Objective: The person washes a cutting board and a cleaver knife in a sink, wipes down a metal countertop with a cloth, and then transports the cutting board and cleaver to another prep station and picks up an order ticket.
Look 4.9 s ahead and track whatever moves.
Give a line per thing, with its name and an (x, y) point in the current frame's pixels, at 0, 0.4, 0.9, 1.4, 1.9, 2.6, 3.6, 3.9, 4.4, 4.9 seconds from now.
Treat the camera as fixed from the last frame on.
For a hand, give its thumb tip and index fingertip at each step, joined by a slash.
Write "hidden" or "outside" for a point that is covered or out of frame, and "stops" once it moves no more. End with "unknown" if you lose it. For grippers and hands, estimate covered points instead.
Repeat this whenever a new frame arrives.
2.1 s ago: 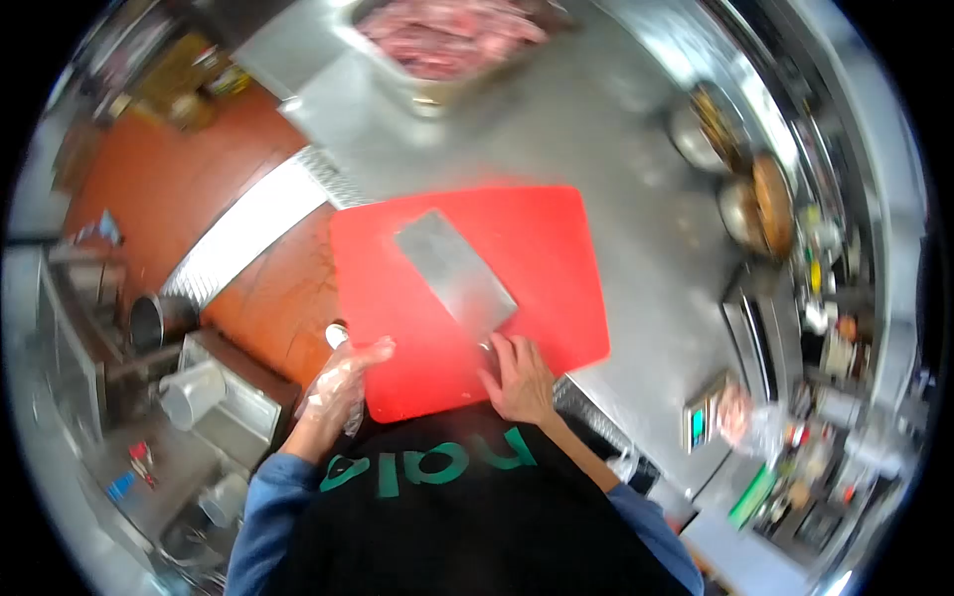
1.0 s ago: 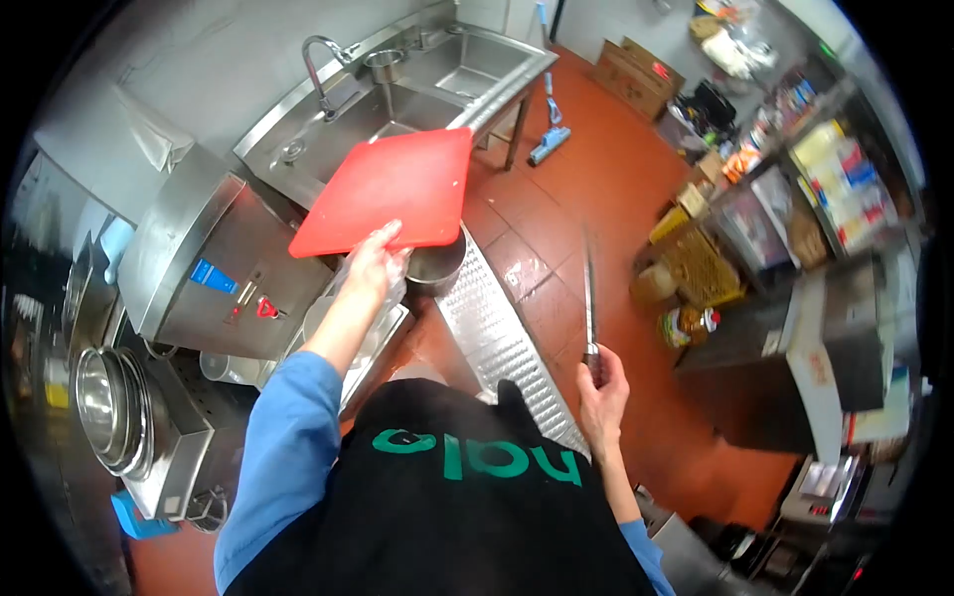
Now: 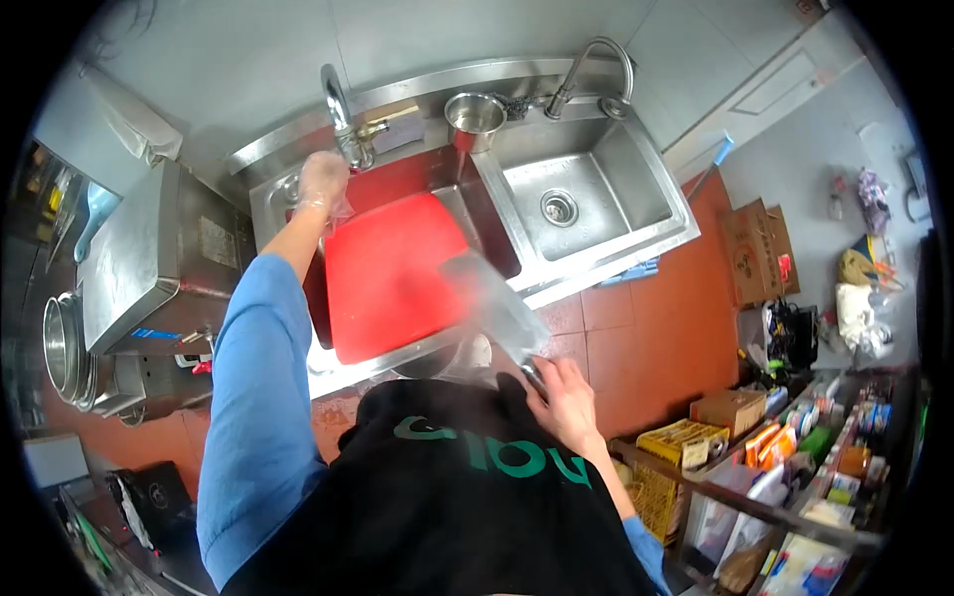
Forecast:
cleaver with dark wooden handle: (501, 316) (423, 290) (413, 259) (404, 227) (404, 227) (404, 227) (404, 227) (404, 227) (402, 214) (400, 241)
steel wool scourer: (514, 107) (514, 107) (514, 107) (514, 107) (514, 107) (523, 90) (376, 324) (376, 314) (385, 250) (385, 250)
left hand: (347, 161)/(338, 170) (338, 161)/(331, 162) (316, 246)/(354, 232) (358, 217)/(386, 194) (365, 339)/(379, 332) (388, 329)/(397, 325) (311, 363)/(290, 378) (308, 365)/(289, 380) (305, 365)/(289, 381) (372, 312)/(367, 311)
right hand: (533, 391)/(539, 366) (463, 311)/(459, 302) (397, 223)/(386, 223) (425, 178)/(426, 167) (401, 133)/(392, 124) (531, 99)/(525, 82) (385, 305)/(365, 308) (390, 310)/(372, 319) (421, 203)/(411, 189) (435, 246)/(437, 238)

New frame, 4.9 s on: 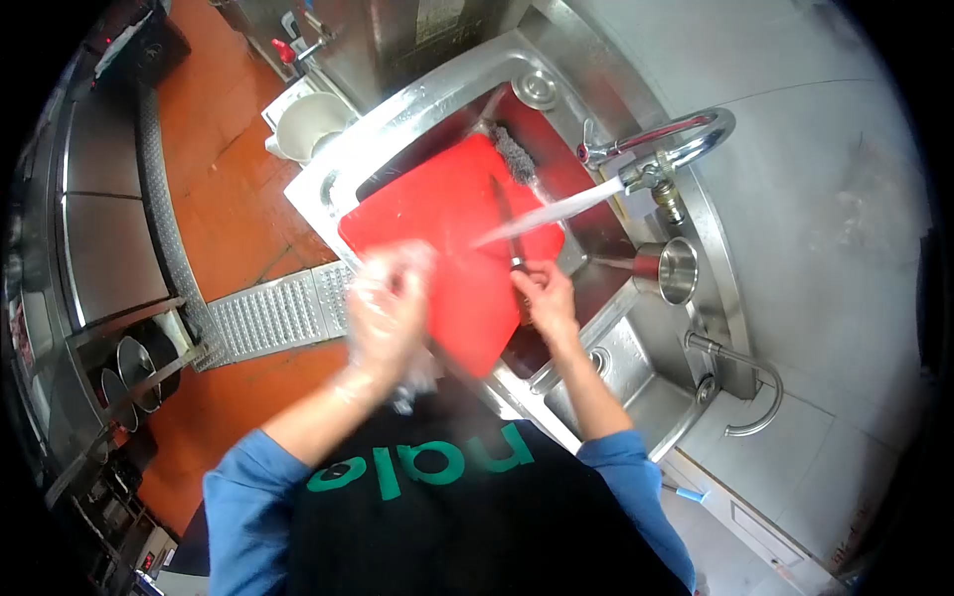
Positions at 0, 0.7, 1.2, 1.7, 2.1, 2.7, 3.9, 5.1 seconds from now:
cleaver with dark wooden handle: (507, 226) (433, 251) (434, 258) (425, 269) (432, 253) (479, 278) (493, 278) (559, 257)
steel wool scourer: (513, 153) (499, 138) (475, 190) (449, 230) (508, 246) (553, 247) (563, 232) (576, 197)
left hand: (423, 262)/(420, 252) (426, 302)/(427, 311) (411, 305)/(408, 327) (409, 314)/(401, 321) (411, 318)/(404, 313) (430, 328)/(420, 307) (455, 348)/(439, 321) (432, 210)/(480, 216)
right hand: (514, 275)/(523, 269) (505, 170)/(491, 137) (479, 208)/(473, 183) (452, 227)/(449, 209) (486, 260)/(487, 248) (551, 232)/(560, 217) (561, 238)/(573, 223) (596, 280)/(583, 253)

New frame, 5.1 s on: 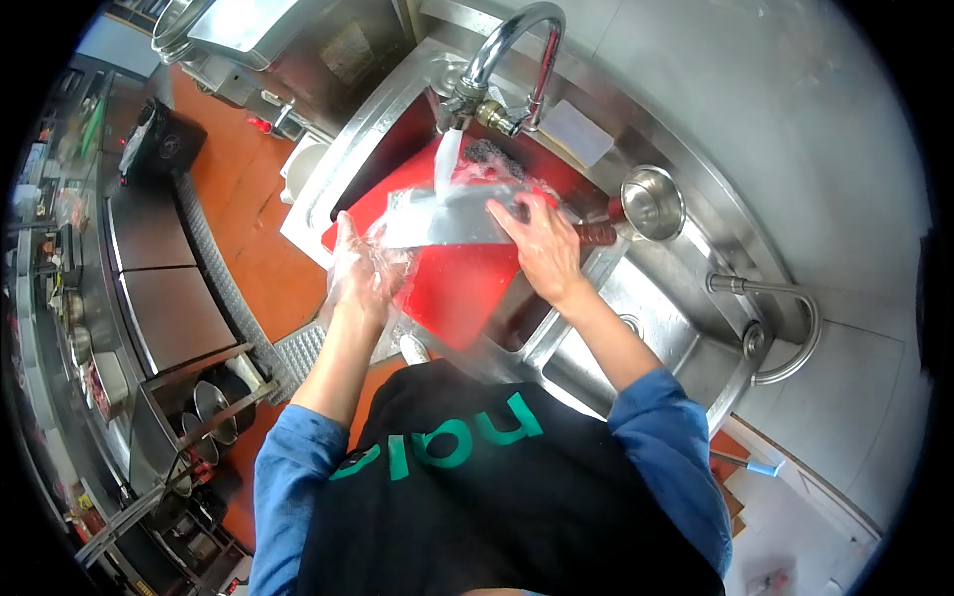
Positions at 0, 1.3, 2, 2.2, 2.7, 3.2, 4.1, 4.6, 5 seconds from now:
red cutting board: (447, 250) (445, 238) (437, 242) (442, 234) (441, 238) stops
cleaver with dark wooden handle: (470, 216) hidden hidden hidden hidden (613, 362) stops
steel wool scourer: (492, 158) (492, 158) (450, 171) (355, 235) (378, 177) (375, 270) (430, 245) (476, 262) (390, 233)
left hand: (353, 211)/(402, 204) (361, 233)/(354, 214) (326, 220)/(307, 213) (322, 215)/(319, 213) (324, 213)/(324, 219) (322, 214)/(315, 211) stops
right hand: (529, 230)/(496, 205) (568, 252)/(565, 240) (456, 179)/(457, 164) (376, 250)/(350, 240) (397, 187)/(376, 180) (402, 285)/(377, 277) (443, 253)/(433, 244) (500, 269)/(498, 252) (404, 252)/(390, 238)

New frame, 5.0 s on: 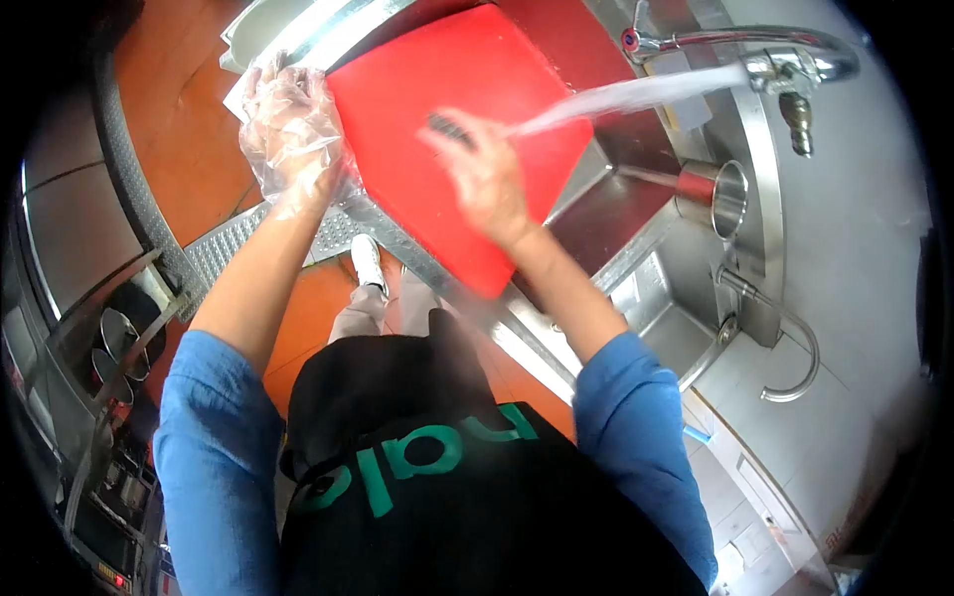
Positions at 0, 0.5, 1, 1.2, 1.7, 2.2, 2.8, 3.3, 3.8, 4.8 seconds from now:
red cutting board: (459, 142) (455, 133) (452, 138) (453, 139) (453, 133) (435, 124) (424, 129) (452, 140) (458, 142) (442, 128)
steel wool scourer: (452, 133) (518, 121) (551, 154) (586, 147) (542, 105) (525, 61) (508, 22) (422, 87) (464, 168) (561, 201)
right hand: (447, 161)/(429, 136) (514, 126)/(510, 107) (555, 159)/(560, 139) (575, 150)/(589, 127) (546, 108)/(543, 91) (579, 113)/(585, 114) (492, 14)/outside (441, 104)/(418, 93) (475, 183)/(449, 162) (552, 193)/(561, 187)

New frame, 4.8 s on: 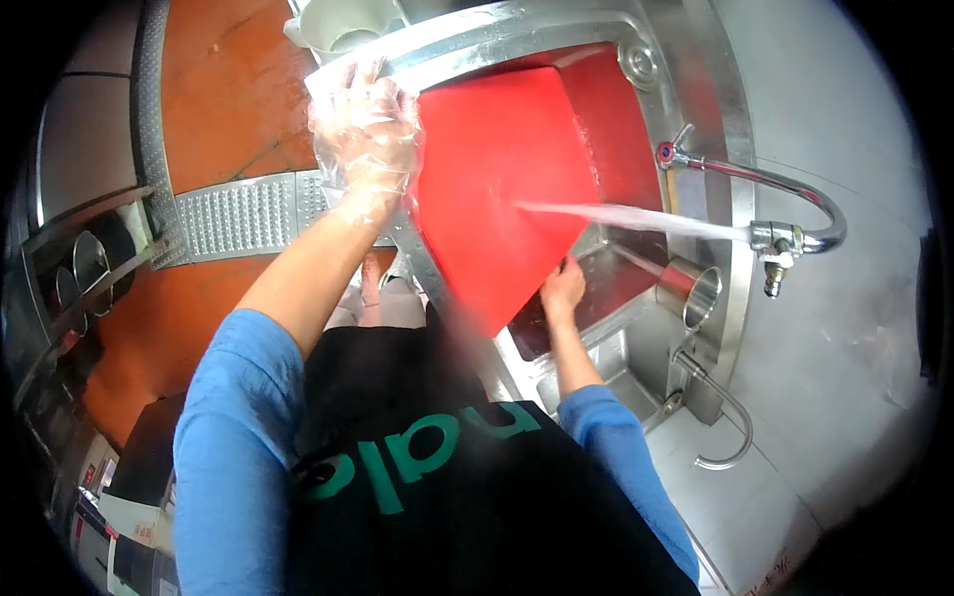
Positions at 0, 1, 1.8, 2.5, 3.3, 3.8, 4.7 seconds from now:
red cutting board: (499, 191) (493, 190) (491, 186) (505, 201) (506, 206) (509, 205) (520, 197)
steel wool scourer: (562, 268) (533, 83) (577, 114) (530, 123) (555, 224) (545, 284) (549, 201)
right hand: (553, 257)/(561, 252) (527, 84)/(527, 68) (554, 91)/(552, 74) (503, 112)/(491, 89) (546, 221)/(532, 204) (545, 288)/(532, 268) (491, 189)/(474, 169)

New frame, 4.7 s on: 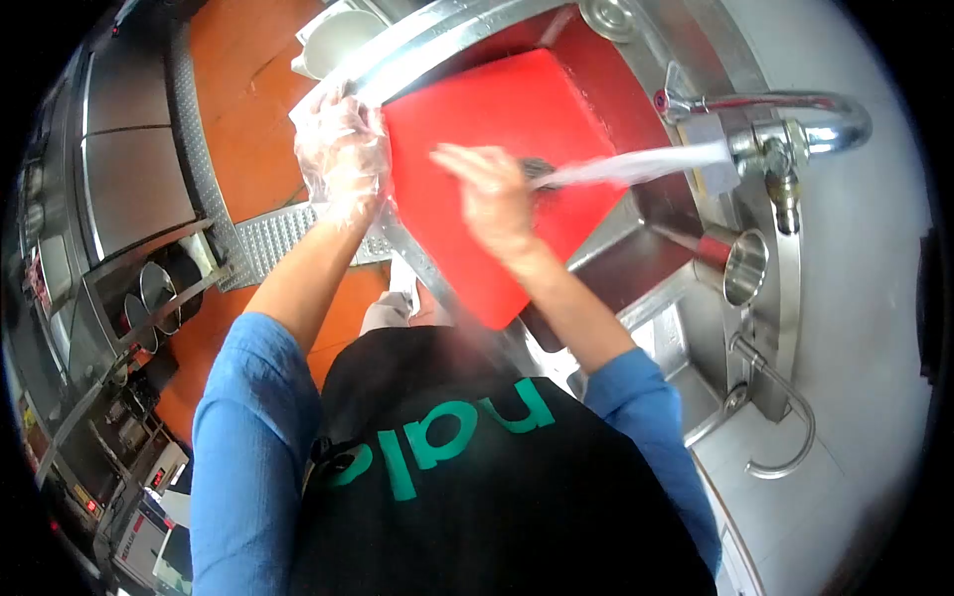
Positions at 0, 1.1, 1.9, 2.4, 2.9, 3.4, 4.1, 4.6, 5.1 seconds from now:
red cutting board: (502, 179) (483, 173) (497, 172) (497, 173) (501, 174) (484, 170) (488, 176) (495, 192) (490, 177)
steel wool scourer: (528, 176) (619, 153) (566, 115) (514, 171) (497, 138) (522, 107) (629, 237) (627, 223) (627, 223)
left hand: (373, 108)/(358, 109) (368, 108)/(355, 111) (370, 110)/(358, 111) (370, 105)/(356, 110) (370, 103)/(358, 106) (366, 109)/(357, 110) (364, 108)/(355, 105) (601, 125)/(611, 153) (407, 82)/(415, 78)
right hand: (464, 175)/(443, 158) (576, 117)/(570, 109) (556, 111)/(545, 95) (518, 194)/(510, 169) (446, 131)/(410, 111) (479, 98)/(459, 77) (619, 219)/(620, 212) (592, 276)/(606, 261) (562, 248)/(560, 236)

